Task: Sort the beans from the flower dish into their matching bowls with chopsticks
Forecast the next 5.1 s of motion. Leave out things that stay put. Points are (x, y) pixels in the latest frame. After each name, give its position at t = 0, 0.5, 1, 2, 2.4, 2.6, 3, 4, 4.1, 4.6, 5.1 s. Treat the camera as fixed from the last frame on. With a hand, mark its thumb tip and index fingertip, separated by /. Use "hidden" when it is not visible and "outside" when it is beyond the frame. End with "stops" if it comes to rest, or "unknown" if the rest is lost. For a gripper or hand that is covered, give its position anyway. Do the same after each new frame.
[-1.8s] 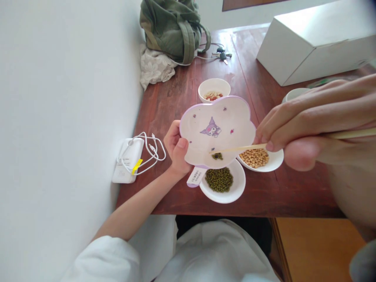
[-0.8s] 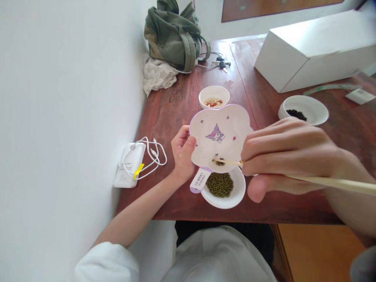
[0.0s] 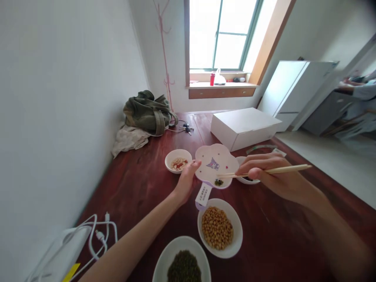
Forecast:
pair of wooden chopsticks: (260, 172) (246, 161) (240, 167) (239, 174) stops
right hand: (245, 176)/(241, 181) (235, 158)/(239, 169) (232, 165)/(234, 175) (229, 179)/(231, 183) (228, 180)/(230, 184) (228, 180)/(230, 184) stops

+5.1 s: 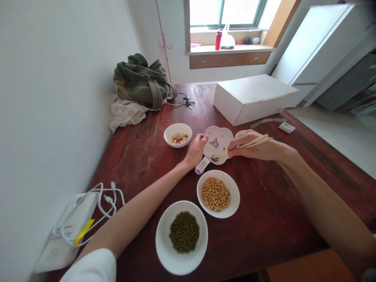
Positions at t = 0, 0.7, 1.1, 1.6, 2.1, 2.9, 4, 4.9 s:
left hand: (207, 135)/(208, 140) (208, 135)/(209, 139) (209, 134)/(210, 140) (208, 134)/(210, 140) (209, 134)/(210, 140) (210, 134)/(211, 141) (210, 135)/(212, 132) (210, 135)/(213, 128)

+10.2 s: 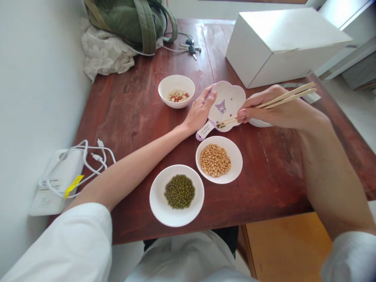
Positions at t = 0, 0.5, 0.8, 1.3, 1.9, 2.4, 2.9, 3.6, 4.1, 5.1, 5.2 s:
pair of wooden chopsticks: (262, 108) (262, 107) (261, 106) (261, 108) (261, 108) (261, 107) (273, 103) (262, 108) (263, 106) (240, 94) (248, 94)
right hand: (237, 116)/(237, 120) (236, 116)/(237, 119) (236, 115)/(237, 119) (236, 116)/(237, 120) (238, 116)/(237, 121) (238, 113)/(238, 120) (250, 109)/(248, 115) (240, 114)/(239, 120) (242, 108)/(243, 117) (224, 111)/(224, 109) (231, 107)/(231, 109)

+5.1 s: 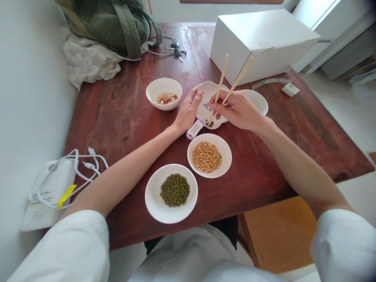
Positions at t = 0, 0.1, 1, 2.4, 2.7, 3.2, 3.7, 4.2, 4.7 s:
pair of wooden chopsticks: (222, 94) (230, 94) (256, 105) (248, 122) (248, 122) (247, 122) (248, 119) (306, 86) (249, 118)
right hand: (209, 111)/(210, 109) (216, 107)/(216, 109) (236, 112)/(233, 112) (225, 124)/(224, 123) (225, 125)/(225, 124) (225, 125)/(224, 124) (226, 123)/(226, 123) (280, 86)/(278, 85) (226, 119)/(225, 121)

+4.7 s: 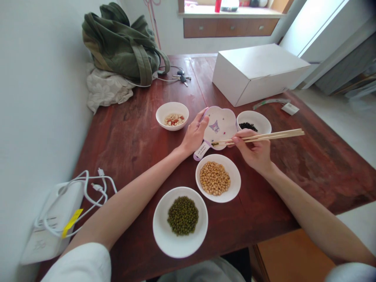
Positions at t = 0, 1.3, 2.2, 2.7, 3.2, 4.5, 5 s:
pair of wooden chopsticks: (256, 139) (253, 137) (252, 134) (256, 132) (252, 135) (252, 133) (258, 130)
right hand: (233, 140)/(232, 141) (231, 138)/(230, 140) (230, 136)/(229, 137) (234, 135)/(233, 135) (231, 137)/(231, 138) (230, 135)/(230, 138) (236, 133)/(235, 134)

